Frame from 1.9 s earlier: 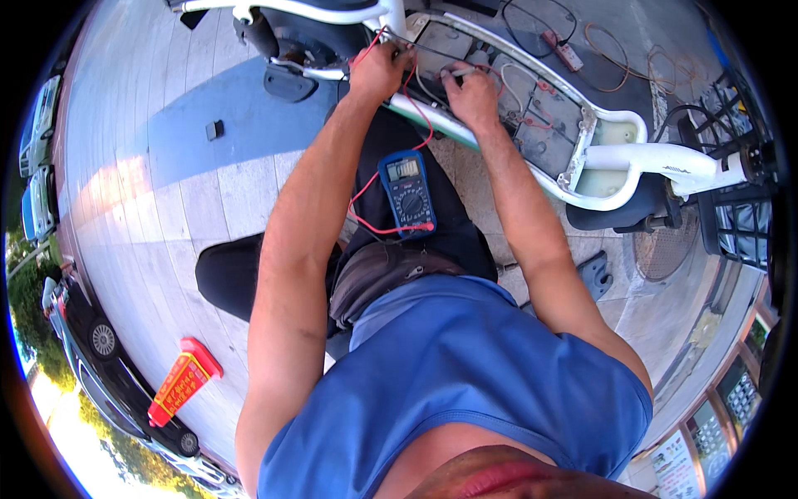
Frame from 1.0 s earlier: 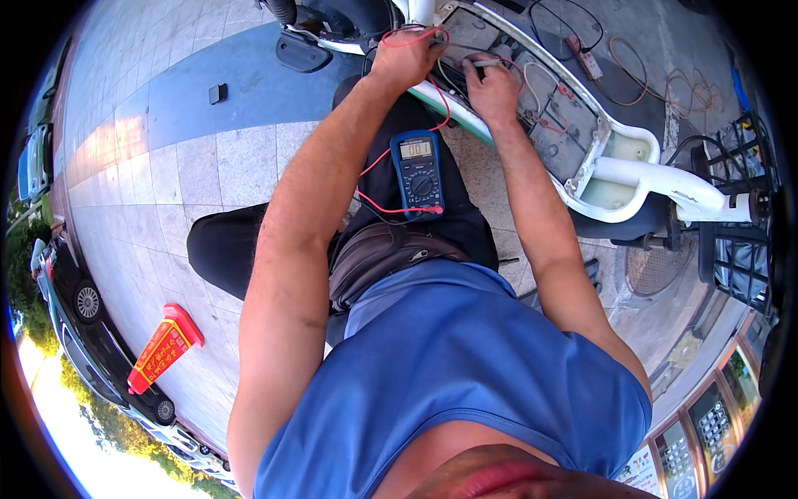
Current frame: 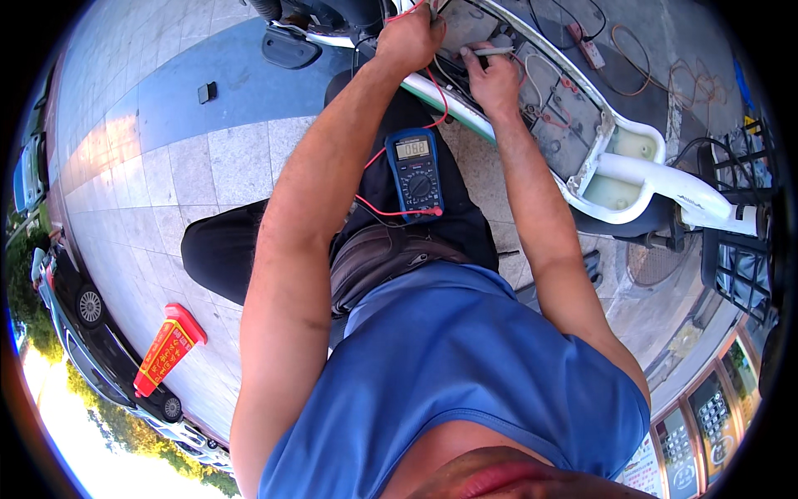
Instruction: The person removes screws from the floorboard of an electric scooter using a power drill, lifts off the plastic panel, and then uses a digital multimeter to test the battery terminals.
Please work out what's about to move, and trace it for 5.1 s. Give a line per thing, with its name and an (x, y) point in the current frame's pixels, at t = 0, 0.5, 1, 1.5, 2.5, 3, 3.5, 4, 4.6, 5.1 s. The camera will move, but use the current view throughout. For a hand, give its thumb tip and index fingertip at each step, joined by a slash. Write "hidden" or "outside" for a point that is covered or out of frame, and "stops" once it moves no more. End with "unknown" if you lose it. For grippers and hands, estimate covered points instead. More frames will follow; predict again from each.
red-lead test probe: (433, 12) (422, 14) (421, 11) (423, 15) (460, 50) (444, 32) (439, 19) (329, 153) (328, 163) (372, 212)
black-lead test probe: (493, 51) (500, 48) (491, 34) (491, 39) (476, 59) (455, 53) (463, 42) (418, 178) (405, 192) (415, 203)
left hand: (438, 22)/(421, 18) (435, 31)/(420, 25) (433, 22)/(421, 22) (429, 22)/(418, 14) (445, 48)/(448, 32) (450, 43)/(450, 21) (444, 30)/(430, 25) (322, 170)/(309, 170) (350, 157)/(350, 159) (383, 227)/(374, 208)
right hand: (463, 51)/(466, 50) (470, 50)/(476, 47) (464, 42)/(471, 41) (465, 47)/(470, 42) (464, 63)/(461, 51) (458, 62)/(453, 49) (457, 53)/(462, 46) (437, 181)/(425, 145) (421, 198)/(421, 182) (464, 148)/(457, 141)

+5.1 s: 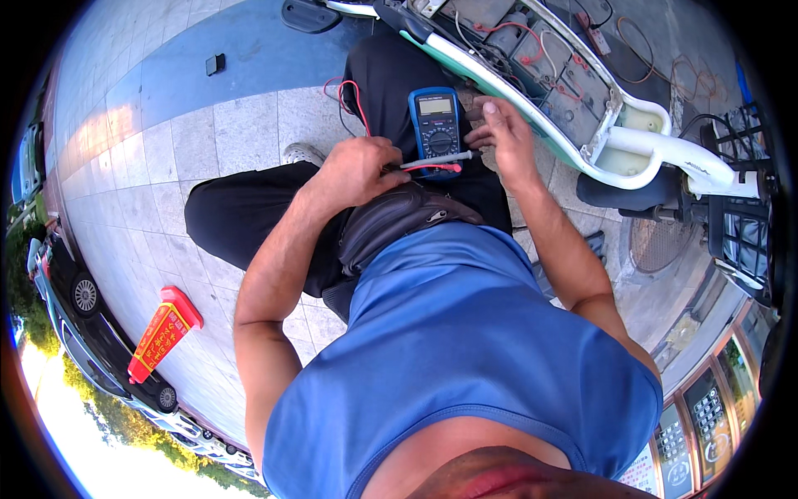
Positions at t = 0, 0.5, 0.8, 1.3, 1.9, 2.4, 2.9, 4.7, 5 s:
blue digital multimeter: (436, 131) (402, 128) (356, 116) (295, 67) (374, 330) (508, 316) (456, 285) hidden (458, 289)
red-lead test probe: (393, 167) (277, 126) hidden hidden hidden hidden hidden hidden hidden
black-lead test probe: (436, 160) (282, 129) hidden hidden hidden hidden hidden hidden hidden
dark plastic floorboard panel: (555, 272) (555, 272) (555, 272) (555, 272) (555, 272) (555, 272) (555, 272) (543, 53) (524, 47)
left hand: (404, 182)/(394, 164) (279, 114)/(294, 122) (305, 154)/(294, 112) (303, 158)/(302, 147) (419, 202)/(426, 193) (513, 256)/(520, 250) (457, 283)/(459, 272) (469, 33)/(460, 46) (439, 21)/(432, 37)
right hand: (486, 107)/(477, 103) (411, 113)/(413, 76) (396, 89)/(376, 67) (328, 107)/(321, 41) (393, 338)/(443, 315) (530, 327)/(547, 301) (443, 278)/(452, 269) (676, 152)/(688, 144) (642, 149)/(669, 142)

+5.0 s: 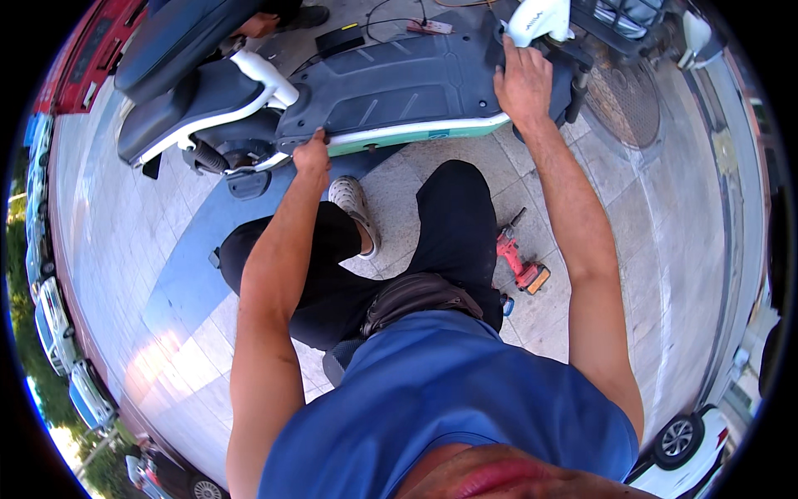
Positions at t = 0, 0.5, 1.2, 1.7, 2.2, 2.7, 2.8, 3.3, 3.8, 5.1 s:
dark plastic floorboard panel: (393, 87) (392, 86) (393, 89) (393, 94) (399, 97) (404, 102) (406, 96) (407, 94) (401, 96) (396, 86)
left hand: (320, 126)/(327, 139) (310, 128)/(315, 138) (279, 126)/(266, 140) (278, 124)/(274, 132) (291, 127)/(273, 134) (292, 130)/(272, 138) (290, 128)/(271, 138) (290, 129)/(276, 141) (286, 133)/(273, 135) (323, 146)/(331, 150)
right hand: (501, 62)/(505, 34) (496, 75)/(497, 51) (464, 79)/(465, 71) (488, 49)/(491, 45) (460, 41)/(464, 32) (466, 74)/(464, 55) (488, 98)/(478, 69) (512, 108)/(497, 75) (508, 100)/(493, 77) (506, 263)/(518, 240)

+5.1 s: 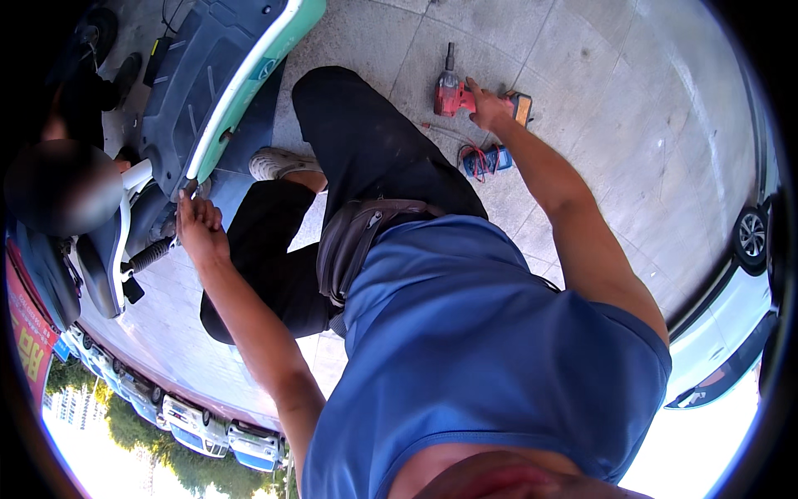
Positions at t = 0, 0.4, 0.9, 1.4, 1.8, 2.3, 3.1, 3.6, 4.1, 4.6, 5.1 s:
blue digital multimeter: (487, 161) (487, 161) (492, 157) (495, 154) (498, 162) (503, 175) hidden hidden hidden hidden hidden
red cordless power drill: (476, 101) (486, 80) (582, 127) (514, 171) (504, 156) (546, 180) hidden hidden hidden hidden hidden
long metal socket: (450, 55) (455, 38) (444, 9) (461, 72) (440, 65) (374, 71) hidden hidden hidden hidden hidden
left hand: (180, 193)/(194, 181) (198, 203)/(207, 187) outside (461, 90)/(445, 82) (442, 81)/(421, 75) (395, 96)/(350, 118) unknown
right hand: (474, 109)/(472, 78) (478, 92)/(483, 69) (548, 152)/(553, 123) (509, 166)/(521, 178) (489, 148)/(514, 165) (538, 157)/(532, 165) unknown

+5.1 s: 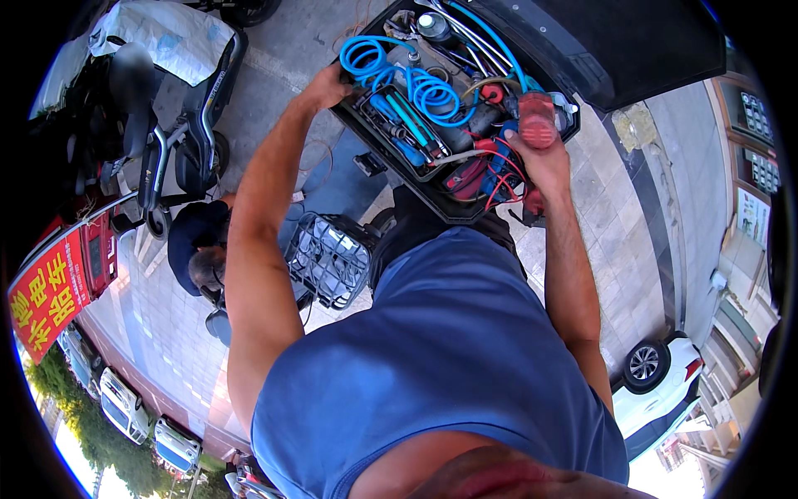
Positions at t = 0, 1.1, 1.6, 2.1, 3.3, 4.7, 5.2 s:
blue digital multimeter: (499, 166) (489, 176) (476, 176) (476, 176) (466, 181) (470, 158) (464, 176)
red cordless power drill: (536, 143) (521, 141) (519, 157) (534, 171) (529, 122) (536, 100) (594, 217)
left hand: (350, 88)/(355, 71) (335, 97)/(323, 89) (343, 94)/(333, 84) (360, 80)/(348, 75) (441, 232)/(426, 189) (499, 171)/(495, 163) (406, 135)/(401, 116)
right hand: (509, 134)/(534, 123) (499, 137)/(531, 125) (508, 152)/(528, 138) (515, 170)/(524, 152) (517, 133)/(517, 124) (542, 114)/(542, 102) (577, 222)/(583, 199)

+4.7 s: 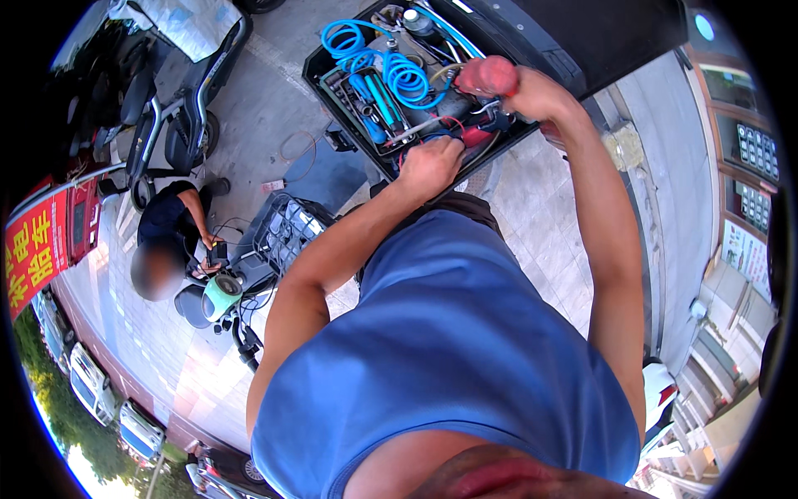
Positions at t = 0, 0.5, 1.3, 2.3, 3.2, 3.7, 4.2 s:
blue digital multimeter: (436, 143) (427, 158) (427, 158) hidden hidden hidden hidden
red cordless power drill: (505, 90) (558, 203) (543, 254) (342, 422) (317, 319) (317, 292) (316, 286)
dark screwdriver bit adapter: hidden (364, 111) (381, 223) (337, 434) hidden hidden (299, 281)
left hand: (464, 157)/(460, 148) (375, 115)/(372, 98) (366, 197)/(392, 207) (315, 421)/(338, 421) (297, 394)/(297, 395) (293, 296)/(288, 286) (307, 279)/(304, 270)
right hand: (509, 102)/(511, 92) (540, 207)/(547, 185) (522, 269)/(527, 244) (350, 423)/(335, 421) (310, 320)/(315, 318) (313, 294)/(316, 290) (314, 290)/(317, 285)

